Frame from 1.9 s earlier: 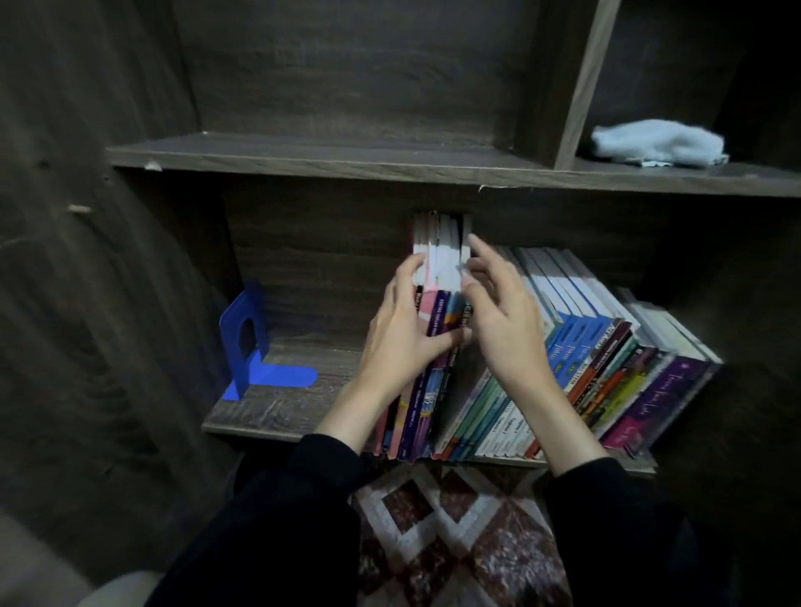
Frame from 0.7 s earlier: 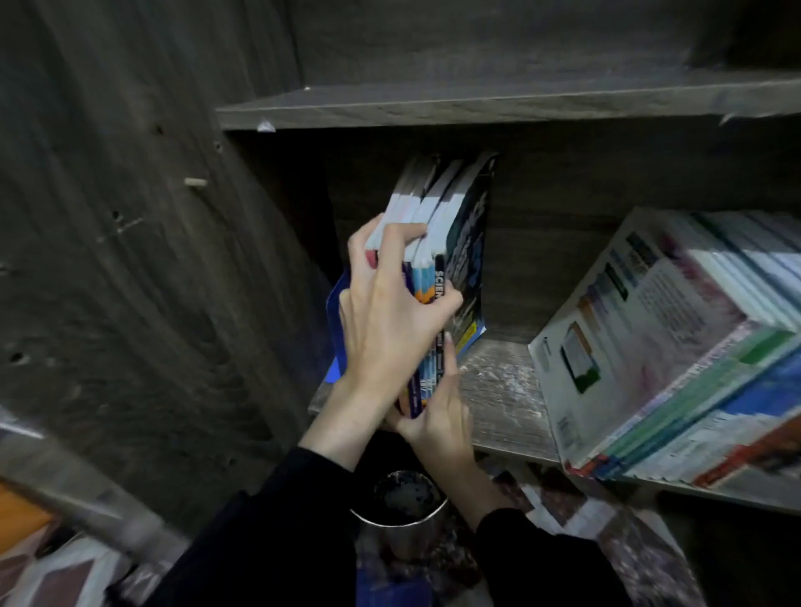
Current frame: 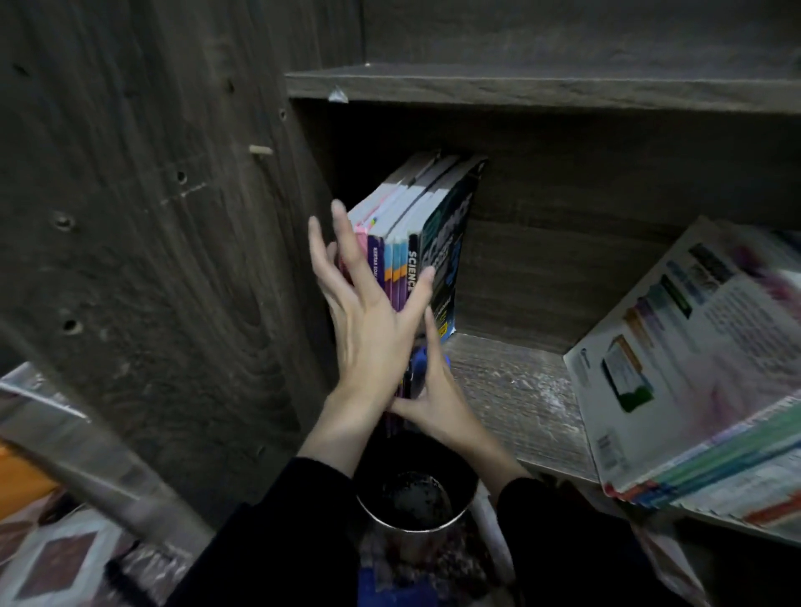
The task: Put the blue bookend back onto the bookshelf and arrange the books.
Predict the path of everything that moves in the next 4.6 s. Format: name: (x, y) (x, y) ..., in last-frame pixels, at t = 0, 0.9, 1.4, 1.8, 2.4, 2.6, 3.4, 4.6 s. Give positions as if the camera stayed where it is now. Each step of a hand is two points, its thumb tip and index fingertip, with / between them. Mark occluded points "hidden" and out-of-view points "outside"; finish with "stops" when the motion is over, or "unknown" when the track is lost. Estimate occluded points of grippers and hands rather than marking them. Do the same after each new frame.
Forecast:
bunch of tall pink and purple science workbooks: (407, 269) (386, 256) (380, 258) (396, 262) (402, 288) (399, 290) (405, 290) (378, 267)
bunch of green and teal PBD workbooks: (695, 363) (695, 363) (695, 363) (695, 363) (695, 363) (695, 363) (702, 382) (444, 324)
left hand: (430, 265)/(338, 203) (413, 312)/(315, 296) (404, 312)/(340, 266) (413, 307)/(347, 255) (389, 299)/(375, 210) (394, 293)/(368, 211) (390, 297)/(370, 214) (387, 299)/(380, 212)
right hand: (360, 392)/(426, 302) (418, 332)/(419, 257) (406, 329)/(404, 247) (419, 324)/(418, 246) (592, 315)/(571, 256) (751, 330)/(773, 264) (791, 328)/outside (441, 243)/(461, 237)

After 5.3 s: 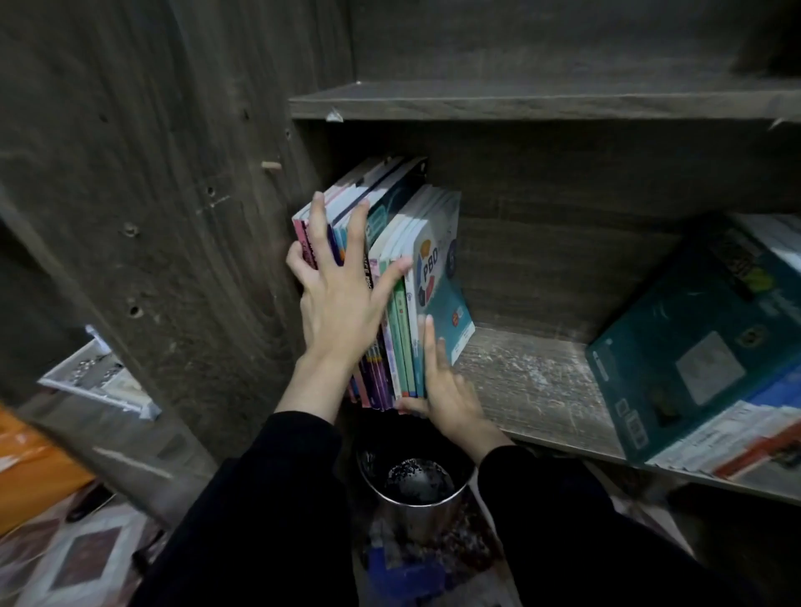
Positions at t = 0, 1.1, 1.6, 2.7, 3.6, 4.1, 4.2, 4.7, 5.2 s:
bunch of green and teal PBD workbooks: (413, 294) (423, 304) (427, 304) (427, 305) (398, 298) (394, 290) stops
bunch of blue Fokus textbooks with a teal book: (701, 350) (701, 350) (710, 355) (641, 342) (444, 307) (444, 299) stops
left hand: (409, 258)/(360, 196) (406, 263)/(344, 211) (407, 270)/(342, 217) (408, 266)/(346, 212) (438, 294)/(357, 196) (429, 288)/(352, 206) stops
right hand: (391, 402)/(430, 316) (514, 323)/(526, 260) (778, 297)/outside (647, 274)/(667, 273) (415, 354)/(448, 285) (422, 387)/(460, 301) (432, 415)/(461, 326) (480, 328)/(463, 334) (464, 324)/(460, 331)

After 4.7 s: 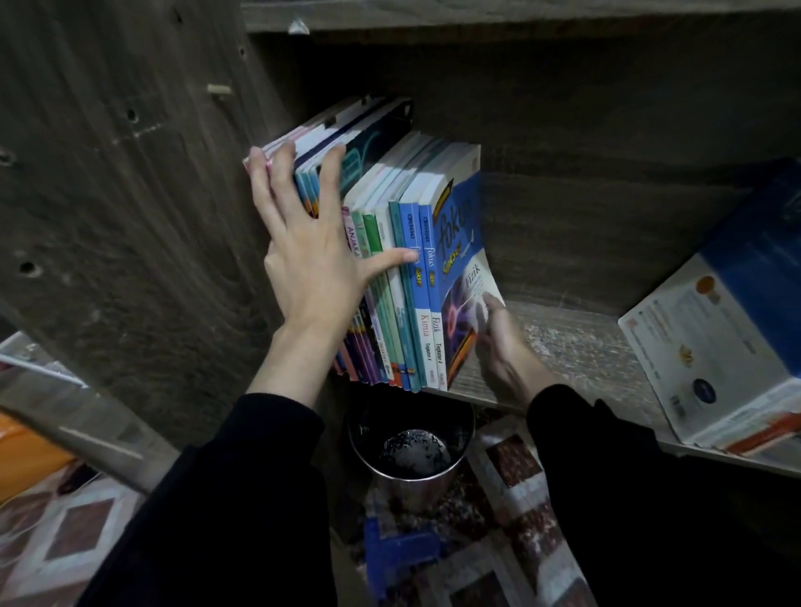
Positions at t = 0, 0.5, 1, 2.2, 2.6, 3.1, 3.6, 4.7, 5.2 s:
bunch of green and teal PBD workbooks: (379, 250) (379, 250) (392, 252) (389, 276) stops
bunch of blue Fokus textbooks with a teal book: (438, 263) (434, 259) (445, 261) (463, 278) (458, 278) (452, 272) (440, 273) (430, 280) (432, 282)
bunch of blue textbooks with a black Hot Tips book: (726, 325) (726, 325) (726, 325) outside (792, 316) (608, 297) (494, 281) (478, 276) (479, 277)
left hand: (418, 245)/(329, 148) (421, 249)/(327, 143) (408, 224)/(357, 124) (439, 244)/(409, 193) (440, 243)/(407, 192) (446, 231)/(415, 188) (486, 196)/(426, 172) (461, 299)/(410, 185) (460, 301)/(411, 185)
right hand: (479, 295)/(460, 302) (461, 291)/(457, 299) (448, 255)/(450, 243) outside (732, 239)/(789, 210) (566, 209)/(617, 154) (462, 168)/(528, 135) (468, 397)/(511, 297) (472, 393)/(511, 298)

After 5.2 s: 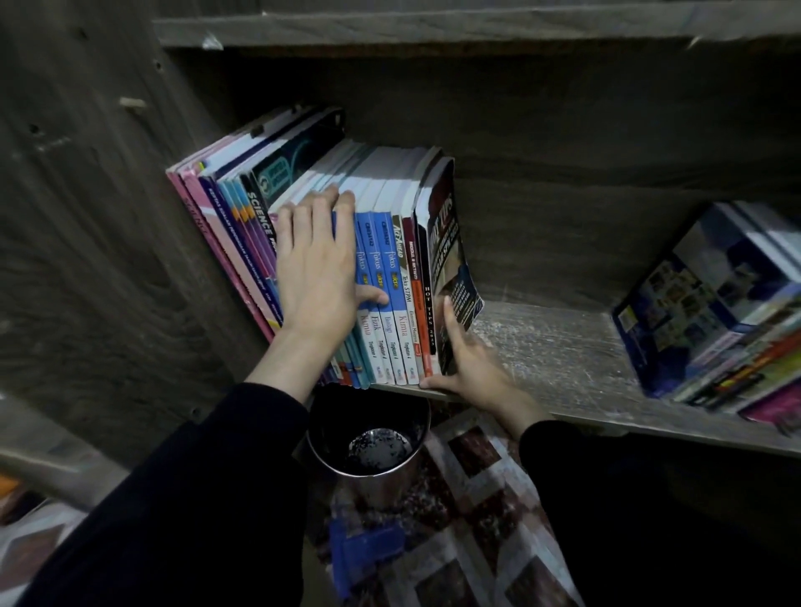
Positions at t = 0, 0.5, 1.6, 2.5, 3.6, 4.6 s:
bunch of small colourful paperbacks: (701, 310) (701, 310) (701, 310) (679, 308) (476, 287) (474, 283)
bunch of paperbacks with a purple novel and yellow book: (773, 394) (773, 394) (773, 394) outside (795, 328) (795, 328)
left hand: (393, 299)/(339, 190) (394, 297)/(340, 189) (664, 239)/(635, 158) outside/(779, 262) (533, 239)/(503, 188) (448, 283)/(504, 209)
right hand: (417, 387)/(449, 295) (434, 379)/(447, 296) (745, 318)/(730, 281) outside (462, 352)/(515, 301) (452, 365)/(514, 288)

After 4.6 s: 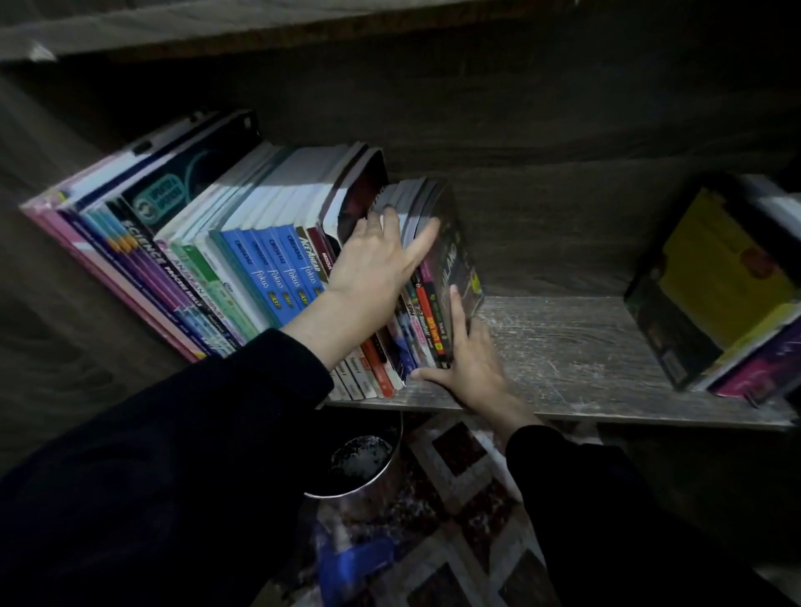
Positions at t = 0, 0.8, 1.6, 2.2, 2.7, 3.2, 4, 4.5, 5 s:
bunch of small colourful paperbacks: (425, 282) (425, 277) (411, 274) (411, 274) (411, 274) (412, 286) (403, 286) stops
bunch of paperbacks with a purple novel and yellow book: (726, 294) (726, 294) (767, 292) (710, 298) (508, 290) (478, 286) stops
left hand: (387, 289)/(434, 203) (430, 306)/(415, 200) outside/(790, 203) (746, 313)/(758, 212) (525, 302)/(514, 215) (462, 298)/(439, 189) (451, 306)/(424, 194) stops
right hand: (409, 373)/(463, 285) (438, 373)/(459, 290) outside (689, 358)/(774, 280) (504, 348)/(543, 264) (464, 369)/(521, 270) (480, 361)/(518, 272) (493, 367)/(520, 265) (501, 356)/(517, 261)

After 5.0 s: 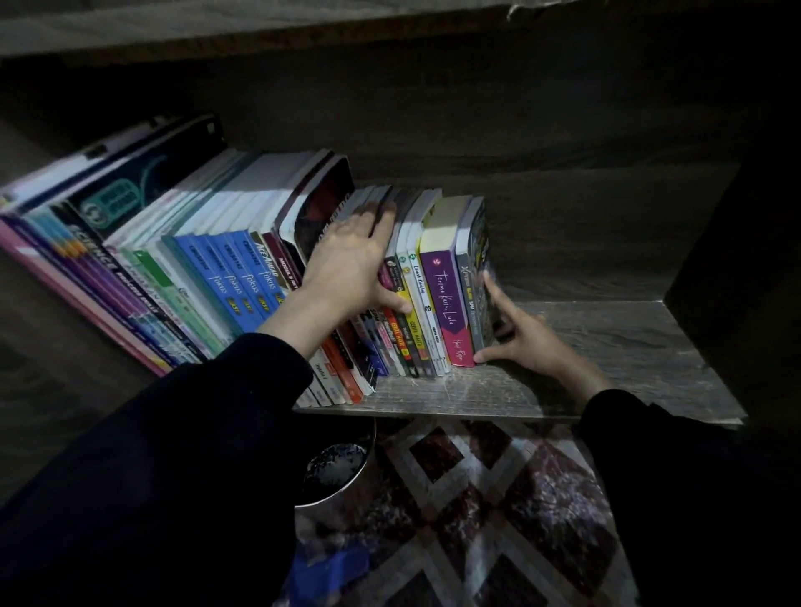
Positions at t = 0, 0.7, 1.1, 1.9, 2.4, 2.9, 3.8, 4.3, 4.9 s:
bunch of tall pink and purple science workbooks: (88, 263) (88, 263) (88, 263) (131, 275) (144, 272) (129, 264) (177, 347) stops
bunch of small colourful paperbacks: (373, 290) (377, 282) (376, 275) (404, 294) stops
left hand: (415, 309)/(389, 200) (375, 354)/(351, 303) (428, 315)/(368, 289) (242, 386)/(176, 374) (205, 384)/(134, 357) (233, 359)/(135, 328) (247, 449)/(241, 416) (315, 573)/(291, 570) (354, 599)/(348, 583)
right hand: (468, 361)/(482, 267) (412, 378)/(401, 362) (386, 376)/(391, 347) (278, 447)/(333, 374) (287, 455)/(273, 400) (297, 459)/(268, 393) (352, 482)/(345, 457) (346, 583)/(345, 563) (344, 560)/(346, 580)

